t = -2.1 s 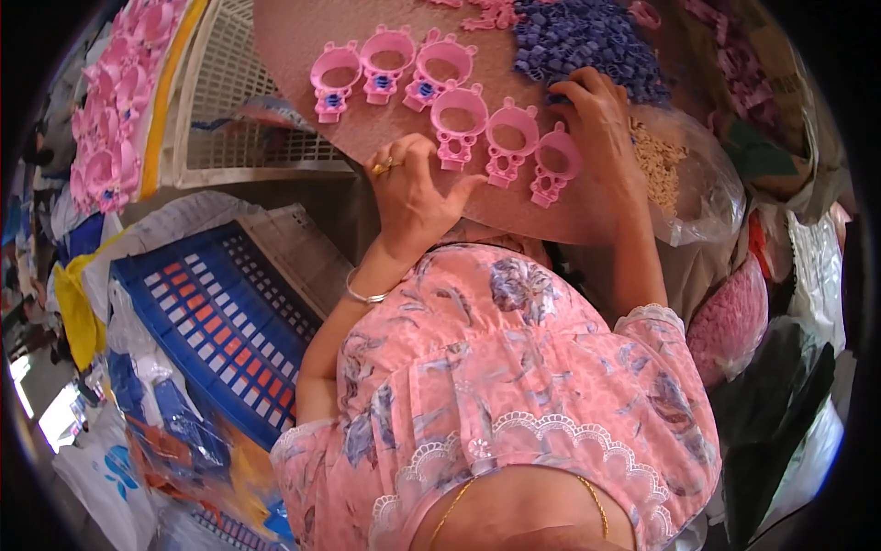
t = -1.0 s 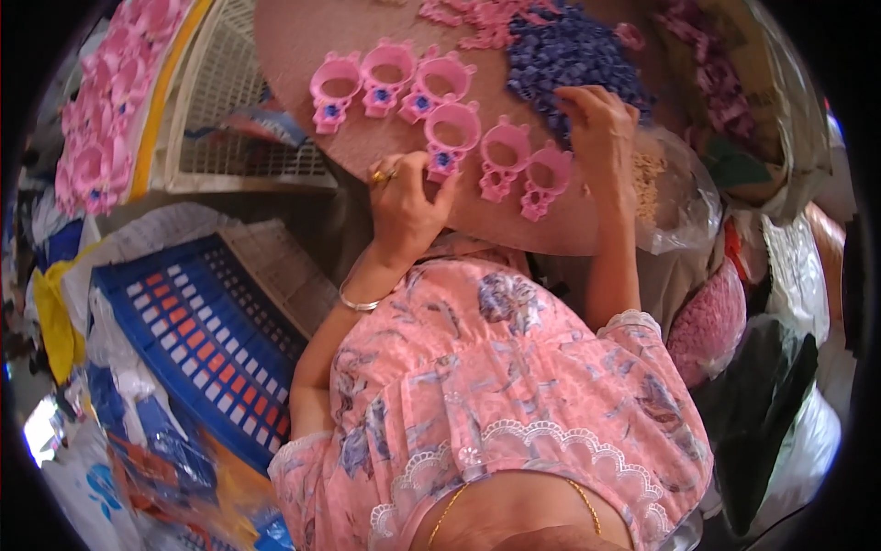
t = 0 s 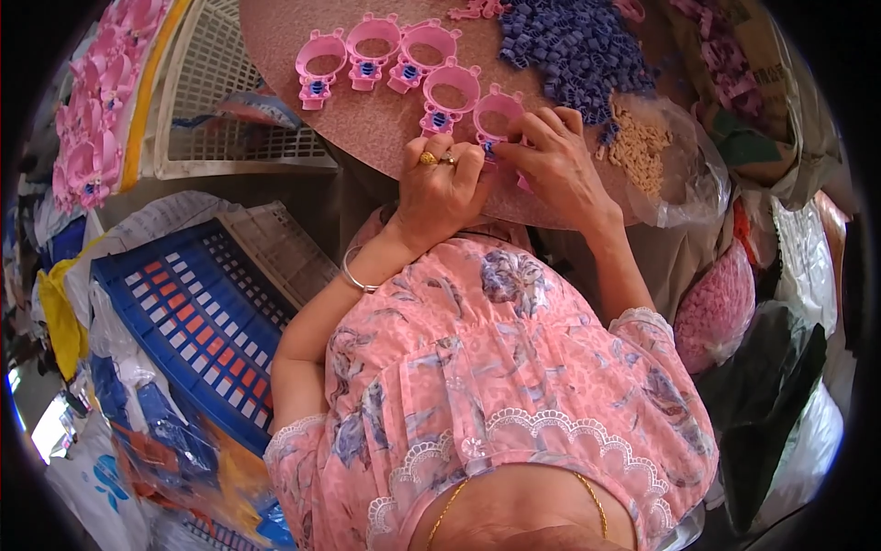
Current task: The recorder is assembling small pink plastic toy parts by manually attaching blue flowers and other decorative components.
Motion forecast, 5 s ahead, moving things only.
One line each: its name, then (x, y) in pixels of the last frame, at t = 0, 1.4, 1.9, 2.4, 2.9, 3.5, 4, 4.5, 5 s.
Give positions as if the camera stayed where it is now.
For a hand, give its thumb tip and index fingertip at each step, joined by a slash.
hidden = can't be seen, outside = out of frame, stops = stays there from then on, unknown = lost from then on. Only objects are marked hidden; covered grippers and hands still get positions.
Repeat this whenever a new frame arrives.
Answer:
pink pig-shaped toy frame: (496, 124) (490, 130) (491, 127) (488, 111) (493, 103) stops
pink pig-shaped toy frame: (524, 179) (524, 179) (524, 179) (524, 179) (541, 142) (543, 136) (543, 134) (545, 127) (544, 134)
small blue plastic insert: (489, 147) (487, 153) (483, 148) (475, 129) (486, 122) stops
small blue plastic insert: hidden hidden hidden hidden hidden (529, 159) (549, 155) (532, 161) (525, 162)
left hand: (488, 168)/(478, 161) (486, 177)/(480, 156) (482, 175)/(475, 155) (470, 154)/(456, 144) (529, 194)/(516, 175) (522, 184)/(518, 161) (524, 188)/(513, 161) (519, 184)/(510, 167) (520, 191)/(511, 171)
right hand: (523, 166)/(503, 148) (505, 157)/(495, 143) (498, 154)/(492, 142) (582, 123)/(583, 109) (586, 127)/(589, 125) (558, 150)/(561, 141) (557, 166)/(560, 153) (519, 174)/(542, 143) (532, 154)/(589, 107)

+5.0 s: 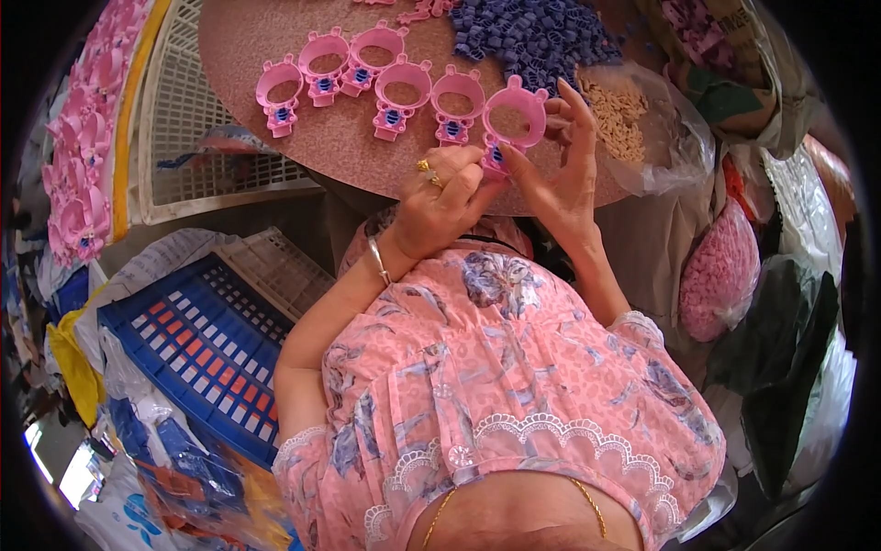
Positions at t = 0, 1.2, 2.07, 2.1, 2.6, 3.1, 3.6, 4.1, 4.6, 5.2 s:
pink pig-shaped toy frame: (324, 66) (324, 66) (324, 66) (324, 66) (320, 67) (321, 68) (312, 65) (308, 50) (292, 58) (320, 83)
pink pig-shaped toy frame: (511, 124) (484, 122) stops
small blue plastic insert: (497, 154) (486, 137) stops
left hand: (497, 184)/(483, 166) (396, 139)/(381, 136) (371, 121)/(352, 117) (367, 120)/(347, 115) (339, 112)/(333, 105) (348, 103)/(334, 102) (352, 89)/(327, 86) (351, 95)/(333, 84) (352, 109)/(331, 99) (372, 131)/(330, 114)
right hand: (502, 145)/(551, 88) outside (354, 52)/(353, 50) (353, 54)/(352, 53) (336, 61)/(327, 57) (347, 62)/(331, 62) (339, 63)/(332, 58) (346, 54)/(333, 53) (347, 47)/(320, 29) (344, 102)/(342, 24)

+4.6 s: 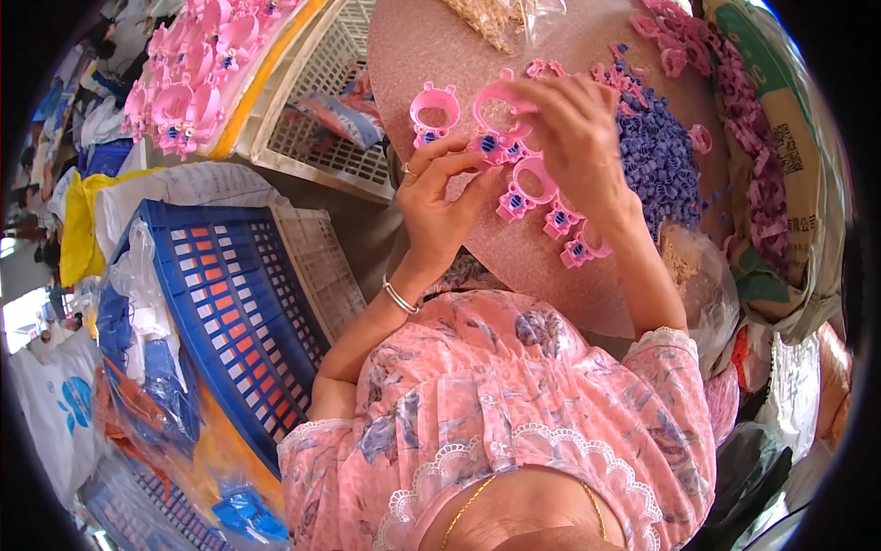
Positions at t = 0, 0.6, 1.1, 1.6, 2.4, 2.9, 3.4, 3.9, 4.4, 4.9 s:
pink pig-shaped toy frame: (497, 120) (501, 151) (473, 153) (475, 143) (487, 121) stops
pink pig-shaped toy frame: (519, 146) (519, 146) (519, 146) (519, 146) (522, 139) (534, 124) (537, 121) (544, 123) (537, 129) (541, 154)
left hand: (492, 173)/(481, 156) (495, 198)/(473, 167) (468, 187)/(443, 160) (477, 173)/(455, 148) (503, 152)/(517, 106) (505, 141)/(520, 105) (519, 156)/(514, 124) (522, 169)/(519, 135) (514, 174)/(506, 133) (520, 187)/(504, 146)
right hand: (519, 123)/(511, 95) (483, 159)/(517, 93) (530, 86)/(528, 73) (523, 58)/(527, 55) (531, 126)/(537, 122) (538, 126)/(543, 121) (538, 131)/(545, 127) (533, 145)/(542, 135) (537, 159)/(537, 138) (539, 153)/(530, 119)

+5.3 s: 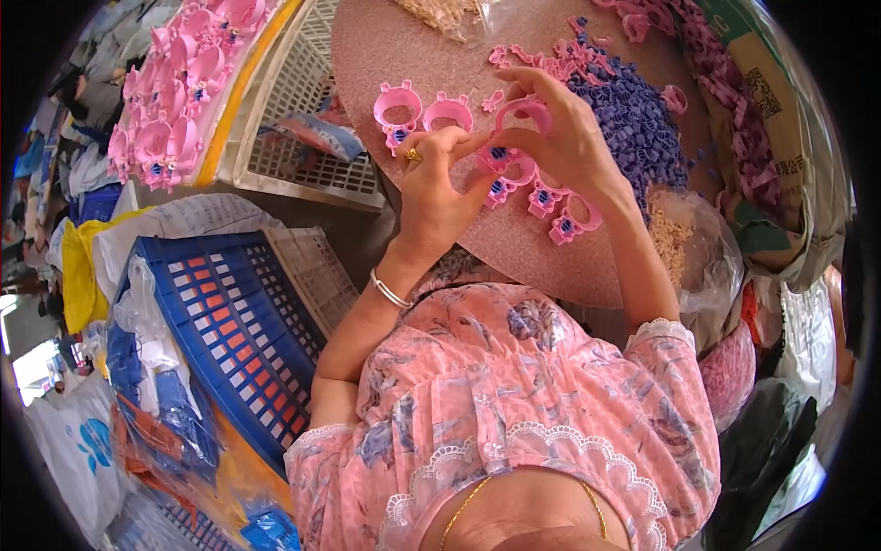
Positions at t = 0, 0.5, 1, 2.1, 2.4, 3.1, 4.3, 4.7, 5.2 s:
pink pig-shaped toy frame: (515, 132) (497, 139) (487, 136) (480, 122) (490, 115) (482, 127) stops
left hand: (495, 173)/(464, 135) (490, 182)/(450, 126) (487, 175)/(460, 134) (476, 161)/(454, 130) (475, 160)/(462, 128) (470, 167)/(459, 140) (508, 207)/(489, 180) (509, 213)/(492, 187) (509, 213)/(502, 196)
right hand: (500, 137)/(499, 71) (522, 109)/(504, 88) (495, 143)/(490, 130) (523, 77)/(516, 65) (479, 25)/(472, 21) (473, 40)/(475, 37) (511, 182)/(513, 165) (516, 184)/(514, 168) (525, 178)/(525, 171)

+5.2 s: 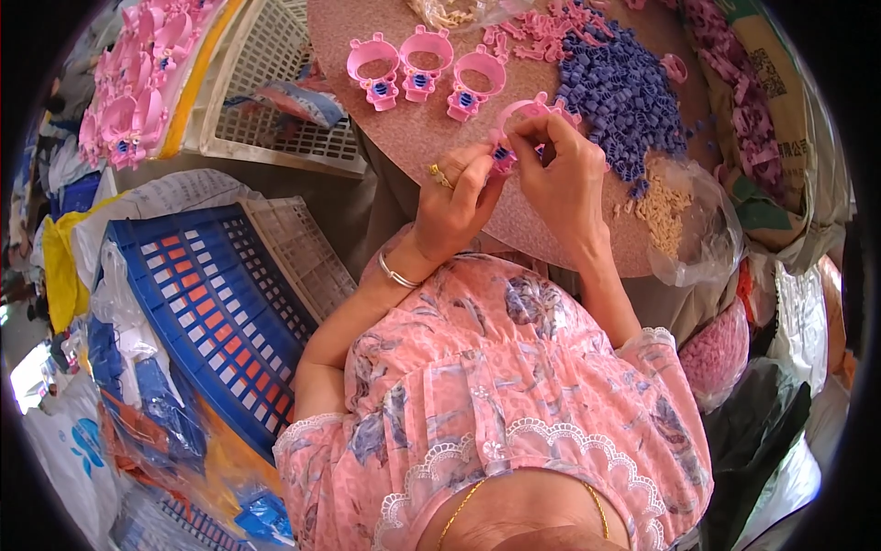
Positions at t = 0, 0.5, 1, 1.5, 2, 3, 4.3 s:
pink pig-shaped toy frame: (516, 132) (511, 126) (510, 137) (491, 121) stops
pink pig-shaped toy frame: (564, 116) (564, 116) (564, 116) (564, 116) (575, 133) (567, 125) (539, 139)
left hand: (500, 172)/(493, 152) (499, 173)/(479, 144) (504, 178)/(487, 152) (522, 176)/(500, 143) (528, 168)/(530, 139) (535, 168)/(529, 133) (521, 182)/(518, 159)
right hand: (518, 135)/(519, 127) (511, 145)/(510, 132) (523, 149)/(511, 135) (569, 134)/(568, 119) (558, 145)/(558, 132) (557, 146)/(557, 137) (596, 102)/(598, 87)

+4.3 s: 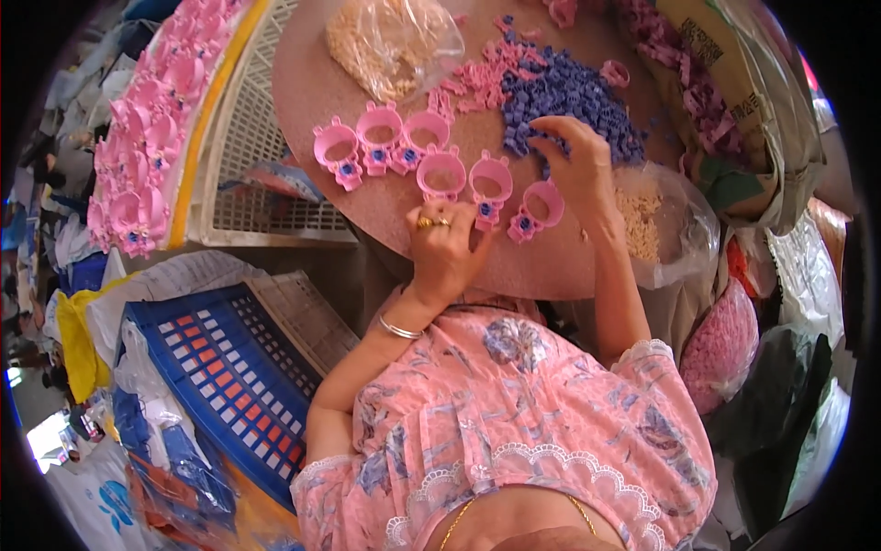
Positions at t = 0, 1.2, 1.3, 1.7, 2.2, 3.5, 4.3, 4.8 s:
pink pig-shaped toy frame: (537, 211) (540, 215) (543, 214) (553, 205) (537, 209) (537, 228) (541, 247) (525, 257)
small blue plastic insert: (524, 223) (524, 227) (523, 224) (527, 221) (521, 222) (515, 239) (511, 237) (509, 245)
left hand: (488, 229)/(479, 210) (520, 248)/(515, 225) (523, 246)/(516, 225) (524, 244)/(516, 223) (519, 242)/(511, 221) (516, 259)/(507, 234) (513, 252)/(505, 227) (513, 258)/(496, 242)
right hand: (541, 136)/(539, 121) (519, 139)/(514, 121) (539, 186)/(540, 170) (534, 222)/(537, 206) (538, 215)/(535, 202) (549, 206)/(553, 182) (583, 231)/(584, 222) (536, 256)/(535, 241)

